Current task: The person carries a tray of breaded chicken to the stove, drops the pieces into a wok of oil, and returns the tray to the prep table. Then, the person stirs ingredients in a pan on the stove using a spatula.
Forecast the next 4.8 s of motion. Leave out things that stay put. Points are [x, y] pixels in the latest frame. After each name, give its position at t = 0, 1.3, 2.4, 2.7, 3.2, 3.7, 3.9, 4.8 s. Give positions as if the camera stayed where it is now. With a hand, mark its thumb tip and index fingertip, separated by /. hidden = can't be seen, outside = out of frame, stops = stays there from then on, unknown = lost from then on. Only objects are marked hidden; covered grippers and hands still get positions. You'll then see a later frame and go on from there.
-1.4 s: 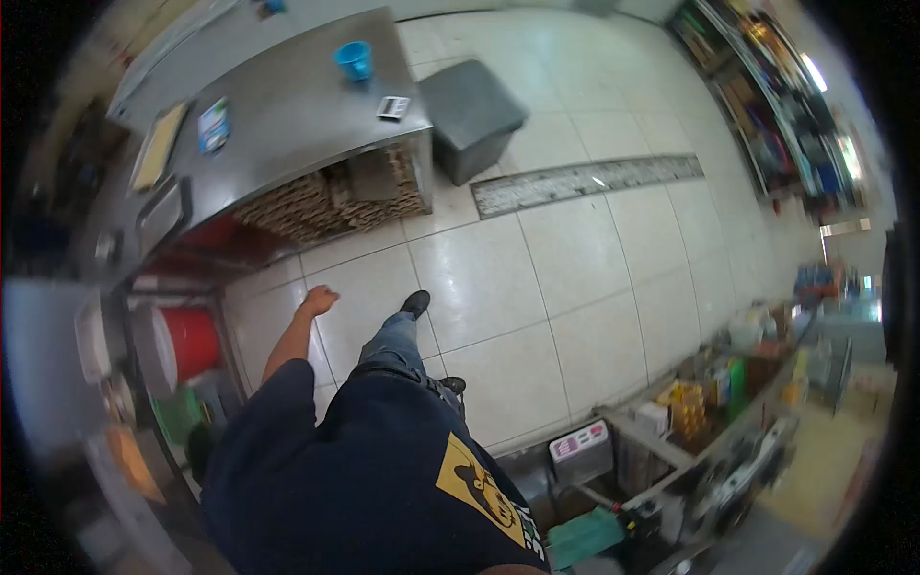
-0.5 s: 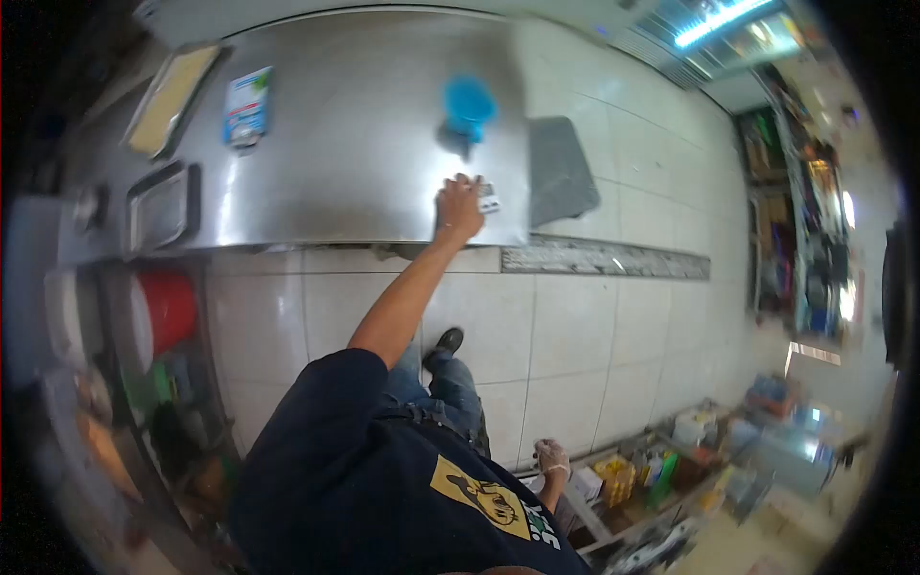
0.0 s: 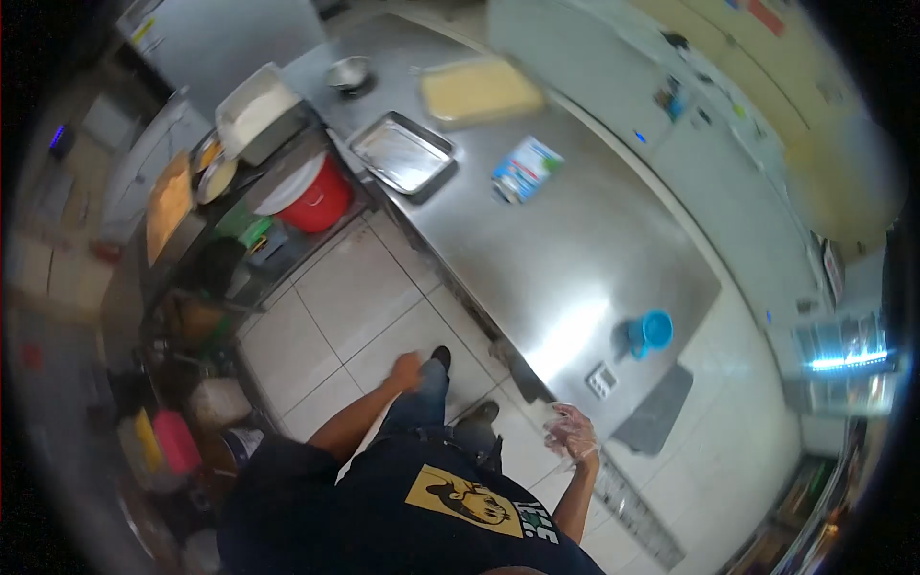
metal tray of orange breading: [168, 206] [165, 203] [139, 220] [98, 227] [124, 428] [181, 551] [177, 560] [149, 535]
left hand: [426, 383]/[417, 373] [143, 239]/[143, 247] [126, 240]/[130, 255] [92, 243]/[101, 258] [117, 443]/[133, 450] outside outside [153, 548]/[161, 549]
right hand: [559, 420]/[553, 415] [175, 178]/[182, 171] [144, 188]/[147, 186] [94, 192]/[96, 195] [103, 395]/[107, 397] [146, 499]/[145, 498] [134, 513]/[134, 511] [121, 505]/[121, 507]

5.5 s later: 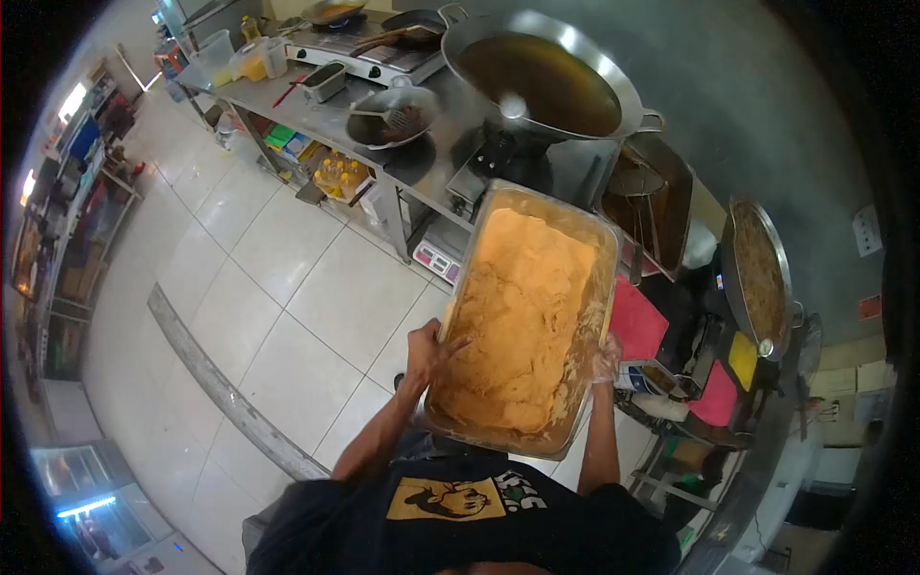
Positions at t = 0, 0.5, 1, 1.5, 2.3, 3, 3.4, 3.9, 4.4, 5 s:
metal tray of orange breading: [522, 319] [513, 271] [500, 265] [511, 291] [516, 288] [521, 293] [527, 307] [529, 310] [521, 302] [514, 290]
small gray wok with spatula: [392, 118] [392, 118] [392, 118] [392, 118] [373, 114] [344, 102] [342, 101] [340, 101] [333, 92] [321, 83]
left hand: [467, 340]/[440, 342] [463, 262]/[440, 258] [456, 206]/[446, 222] [364, 146]/[365, 159] [342, 139]/[343, 142] [314, 131]/[313, 136] [314, 127]/[314, 134] [316, 130]/[318, 138] [310, 122]/[309, 130] [299, 108]/[298, 117]
right hand: [592, 338]/[594, 332] [579, 319]/[580, 314] [566, 321]/[569, 330] [561, 322]/[572, 325] [564, 320]/[570, 330] [565, 337]/[577, 336] [580, 348]/[579, 357] [567, 358]/[586, 352] [577, 338]/[578, 356] [561, 334]/[565, 334]

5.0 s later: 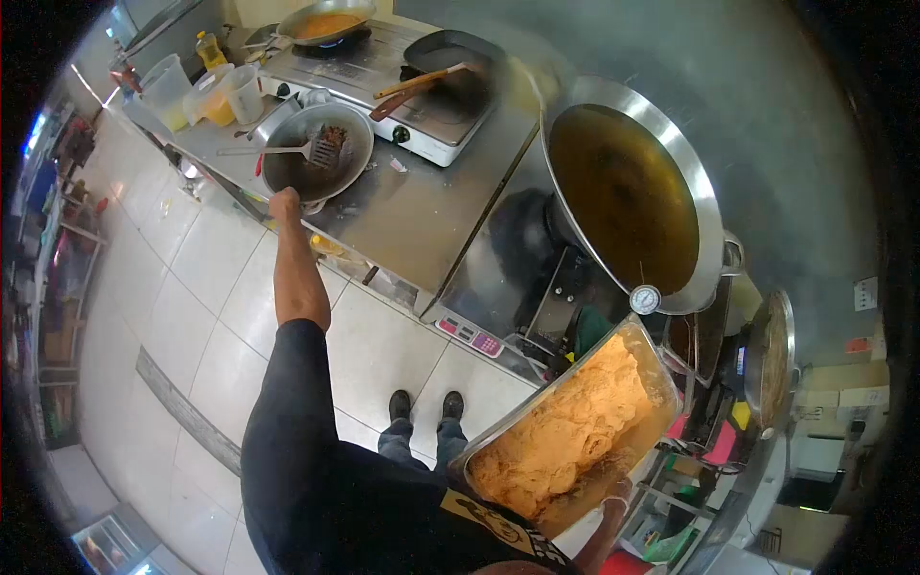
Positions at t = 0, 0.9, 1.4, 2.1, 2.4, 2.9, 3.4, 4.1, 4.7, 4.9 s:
metal tray of orange breading: [568, 427] [575, 429] [582, 462] [401, 385] [396, 307] [390, 273] [380, 265] [383, 269] [375, 271] [375, 270]
left hand: [288, 189]/[287, 198] [550, 415]/[536, 402] [536, 459]/[512, 448] [335, 386]/[313, 388] [314, 293]/[310, 312] [324, 252]/[323, 267] [322, 239]/[316, 260] stops
right hand: [610, 476]/[612, 473] [620, 477]/[624, 473] [632, 497]/[623, 515] [490, 393]/[489, 400] [482, 319]/[485, 329] [461, 260]/[467, 262] [432, 235]/[452, 229] [378, 228]/[378, 223] [385, 234]/[385, 222] [376, 240]/[375, 230]

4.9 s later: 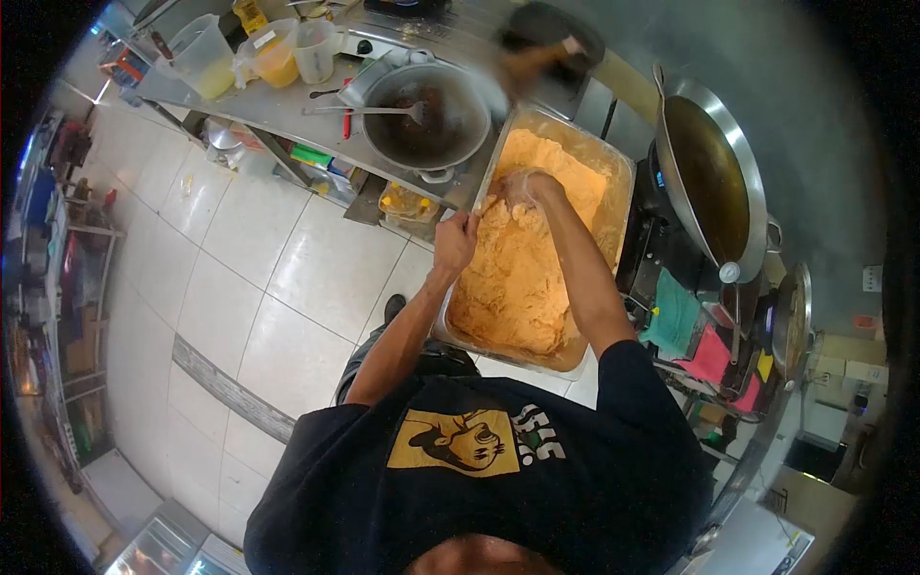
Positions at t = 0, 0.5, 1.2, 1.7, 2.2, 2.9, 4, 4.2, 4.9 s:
breaded chicken piece: [517, 208] [533, 218] [558, 232] [729, 217] [717, 179] [705, 172] hidden hidden hidden
right hand: [513, 208]/[503, 197] [522, 211]/[519, 191] [548, 218]/[553, 199] [744, 201]/[744, 184] [725, 161]/[727, 158] [555, 144]/[558, 141] [552, 226]/[562, 197] [553, 223]/[563, 198] [512, 222]/[514, 213]

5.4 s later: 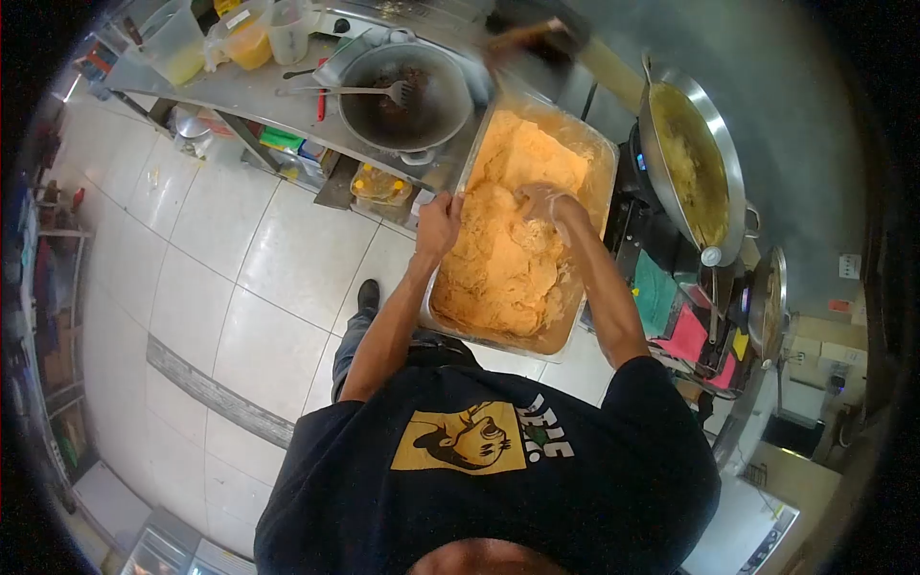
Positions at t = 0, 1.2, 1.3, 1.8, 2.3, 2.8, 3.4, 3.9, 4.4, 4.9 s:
breaded chicken piece: [533, 230] [501, 199] [517, 206] [550, 216] [606, 212] [723, 161] [699, 160] hidden hidden hidden
left hand: [463, 196]/[451, 210] [463, 196]/[450, 211] [463, 196]/[451, 211] [465, 194]/[452, 209] [464, 195]/[449, 211] [465, 196]/[454, 215] [460, 203]/[447, 224] [443, 204]/[432, 225] stops
right hand: [526, 223]/[518, 194] [513, 201]/[509, 186] [526, 198]/[525, 183] [552, 196]/[553, 179] [638, 211]/[639, 190] [733, 155]/[734, 146] [712, 116]/[713, 107] [539, 168]/[535, 159] [535, 171]/[536, 164] [501, 175]/[484, 172]

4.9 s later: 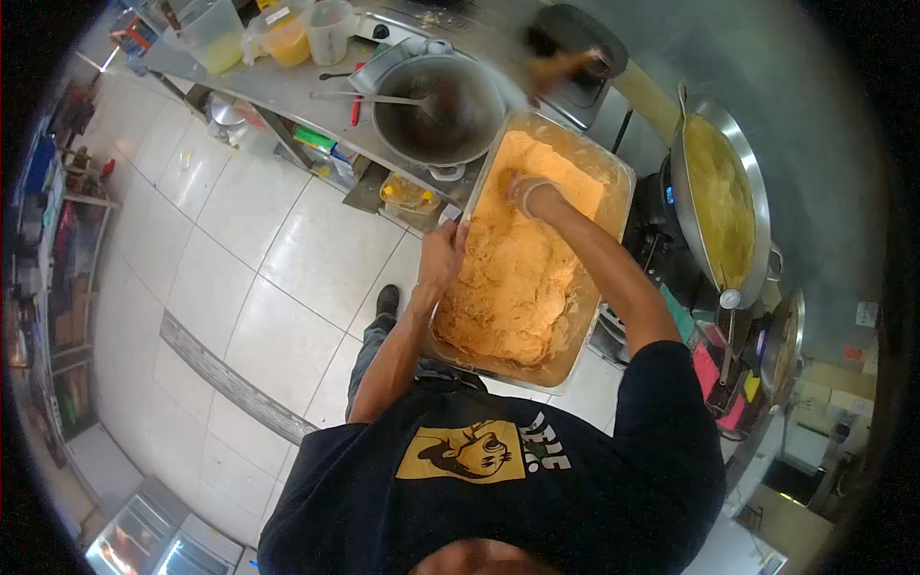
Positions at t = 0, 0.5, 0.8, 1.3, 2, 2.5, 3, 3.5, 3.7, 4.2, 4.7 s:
metal tray of orange breading: [526, 252] [528, 254] [530, 253] [540, 256] [548, 256] [550, 247] [543, 244] stops
breaded chicken piece: hidden hidden [566, 215] [562, 210] [758, 203] [717, 171] hidden hidden hidden hidden hidden
left hand: [466, 224]/[453, 240] [468, 224]/[456, 239] [467, 224]/[455, 240] [473, 223]/[461, 238] [476, 222]/[462, 237] [479, 215]/[466, 231] [476, 210]/[464, 225] stops
right hand: [529, 199]/[512, 193] [566, 208]/[568, 188] [562, 202]/[569, 183] [559, 207]/[559, 190] [777, 194]/[772, 181] [731, 160]/[735, 160] [570, 177]/[579, 173] [532, 215]/[550, 192] [548, 235]/[571, 225] [557, 239]/[552, 209] [557, 267]/[550, 229]

